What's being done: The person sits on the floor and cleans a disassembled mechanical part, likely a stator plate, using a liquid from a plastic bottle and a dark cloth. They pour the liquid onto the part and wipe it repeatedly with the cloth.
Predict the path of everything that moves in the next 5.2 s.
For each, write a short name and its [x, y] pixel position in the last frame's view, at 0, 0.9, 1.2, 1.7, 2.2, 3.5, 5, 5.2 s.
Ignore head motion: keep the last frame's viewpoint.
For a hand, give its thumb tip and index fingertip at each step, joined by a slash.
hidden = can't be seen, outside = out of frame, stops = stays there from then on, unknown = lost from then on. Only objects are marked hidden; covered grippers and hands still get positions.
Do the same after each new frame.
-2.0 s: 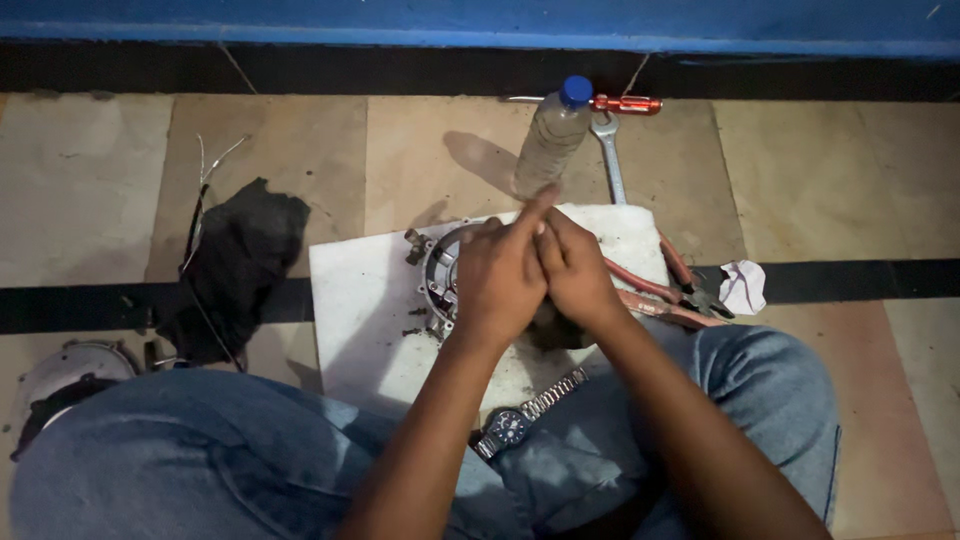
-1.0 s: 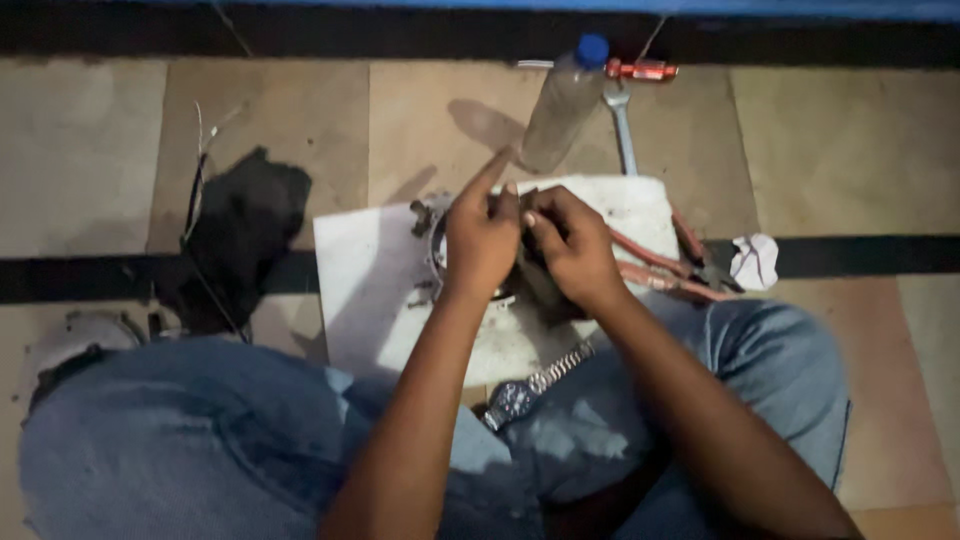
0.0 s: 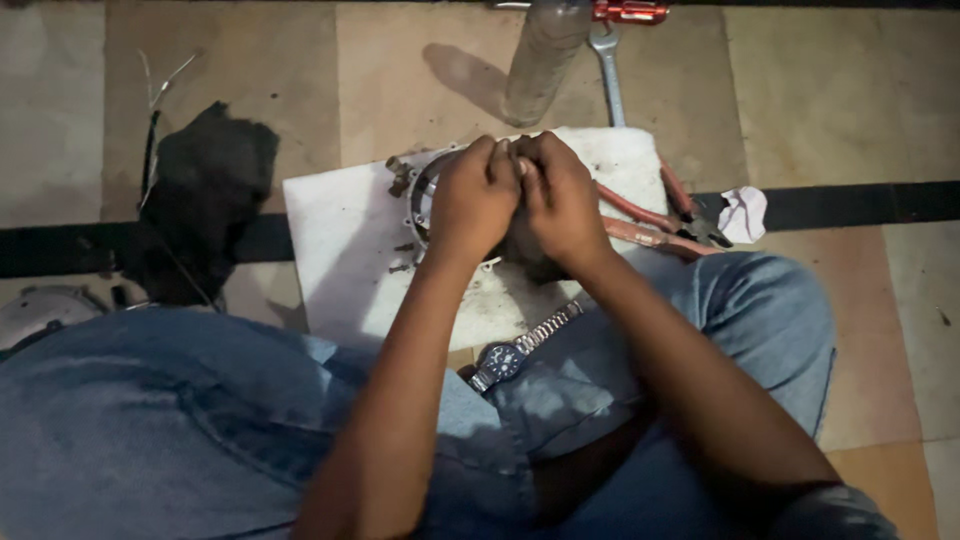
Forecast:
dark olive cleaning cloth: [523, 233] [541, 210] [548, 208] [543, 216] [549, 215] [540, 226] [546, 220] [549, 220]
left hand: [505, 145]/[500, 162] [537, 153]/[524, 165] [533, 159]/[527, 157] [532, 154]/[532, 144] [535, 160]/[541, 131] [512, 173]/[517, 193] [529, 155]/[528, 181] [535, 157]/[531, 182]
right hand: [525, 163]/[525, 153] [544, 154]/[529, 156] [549, 161]/[532, 141] [543, 182]/[532, 161] [549, 173]/[533, 166] [538, 182]/[538, 175] [545, 179]/[537, 168] [552, 176]/[541, 172]

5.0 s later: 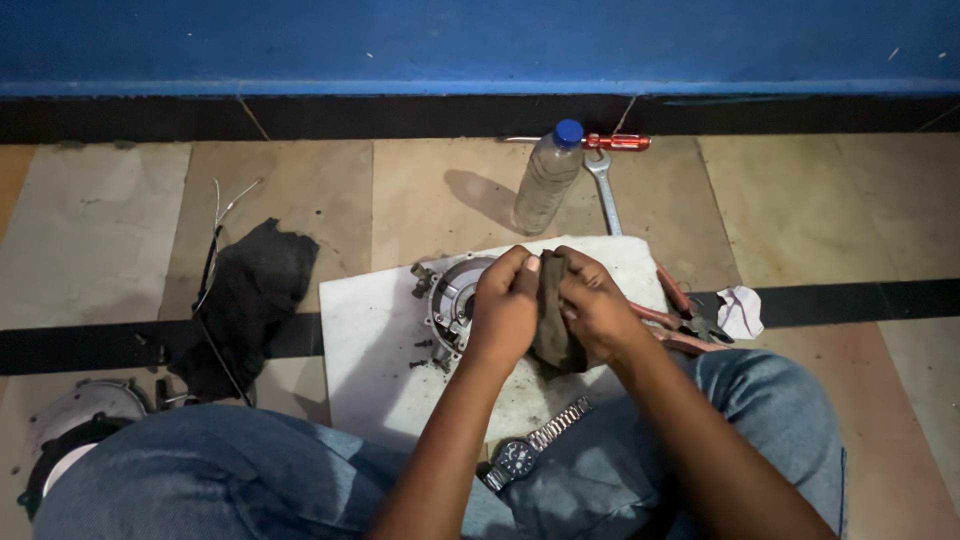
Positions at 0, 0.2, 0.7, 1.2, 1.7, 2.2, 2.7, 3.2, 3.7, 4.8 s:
dark olive cleaning cloth: [554, 315] [556, 315] [546, 318] [542, 326] [540, 320] [550, 317] [547, 323] [547, 326] [546, 320] [543, 332]
left hand: [536, 260]/[536, 282] [541, 262]/[539, 283] [528, 264]/[519, 269] [522, 262]/[511, 274] [525, 256]/[513, 273] [538, 267]/[535, 265] [538, 260]/[530, 267] [534, 265]/[529, 273] [529, 261]/[529, 283] [530, 265]/[526, 274]
right hand: [551, 278]/[544, 269] [557, 276]/[547, 273] [541, 268]/[534, 277] [538, 278]/[535, 274] [542, 280]/[538, 279] [553, 272]/[537, 276] [555, 273]/[539, 275] [555, 268]/[541, 275] [556, 272]/[539, 267] [547, 298]/[540, 295]

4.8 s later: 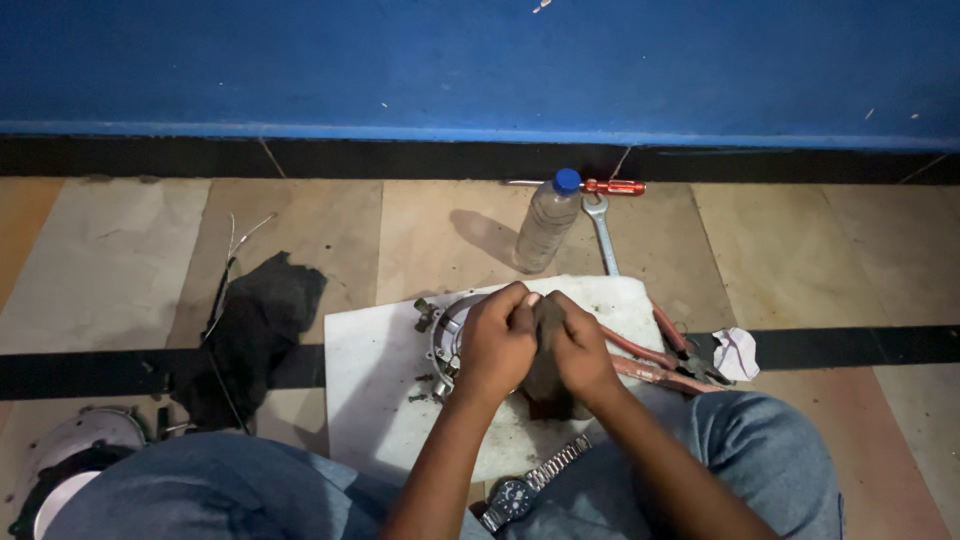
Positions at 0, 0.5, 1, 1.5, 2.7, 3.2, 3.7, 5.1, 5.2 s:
right hand: [550, 326]/[543, 324] [550, 313]/[530, 308] [554, 303]/[539, 309] [549, 312]/[531, 303] [547, 300]/[528, 295] [551, 301]/[536, 309] [555, 295]/[535, 297] [548, 294]/[544, 308] [545, 299]/[542, 311]

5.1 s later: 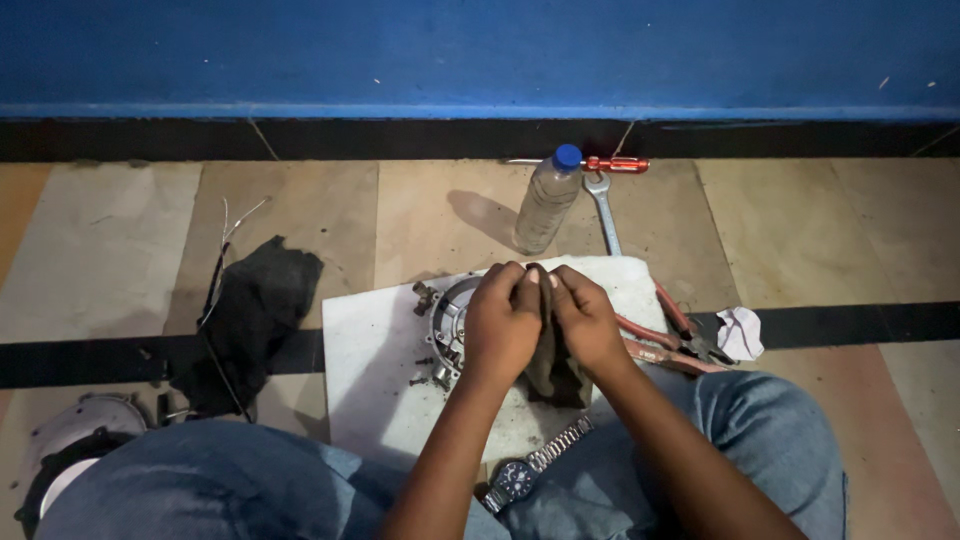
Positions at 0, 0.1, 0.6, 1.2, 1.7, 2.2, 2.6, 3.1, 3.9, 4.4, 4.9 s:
left hand: [533, 272]/[526, 285] [526, 269]/[523, 286] [539, 285]/[531, 277] [532, 277]/[529, 278] [539, 289]/[533, 275] [537, 280]/[529, 279] [538, 290]/[533, 281] [533, 281]/[531, 281] [533, 283]/[529, 277] [544, 281]/[534, 274] [551, 290]/[542, 284]
right hand: [548, 280]/[544, 295] [545, 286]/[542, 298] [552, 284]/[529, 280] [549, 278]/[536, 292] [557, 275]/[538, 278] [549, 276]/[539, 290] [553, 280]/[531, 288] [548, 282]/[529, 291] [554, 277]/[531, 280] [561, 277]/[542, 277] [568, 272]/[543, 276]

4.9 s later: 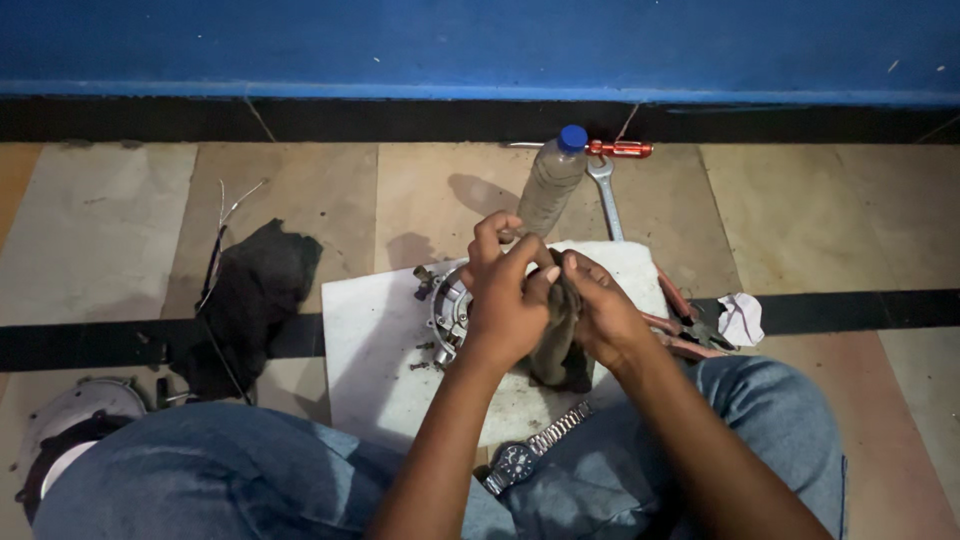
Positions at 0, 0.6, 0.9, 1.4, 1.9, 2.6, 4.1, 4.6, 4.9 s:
left hand: [554, 276]/[545, 270] [536, 266]/[522, 261] [528, 262]/[517, 263] [527, 259]/[513, 263] [531, 268]/[519, 262] [524, 266]/[521, 268] [531, 271]/[530, 262] stops
right hand: [570, 258]/[545, 262] [556, 265]/[547, 283] [568, 258]/[554, 266] [559, 274]/[548, 259] [544, 288]/[533, 275] [544, 288]/[541, 297] [550, 274]/[533, 270] stops

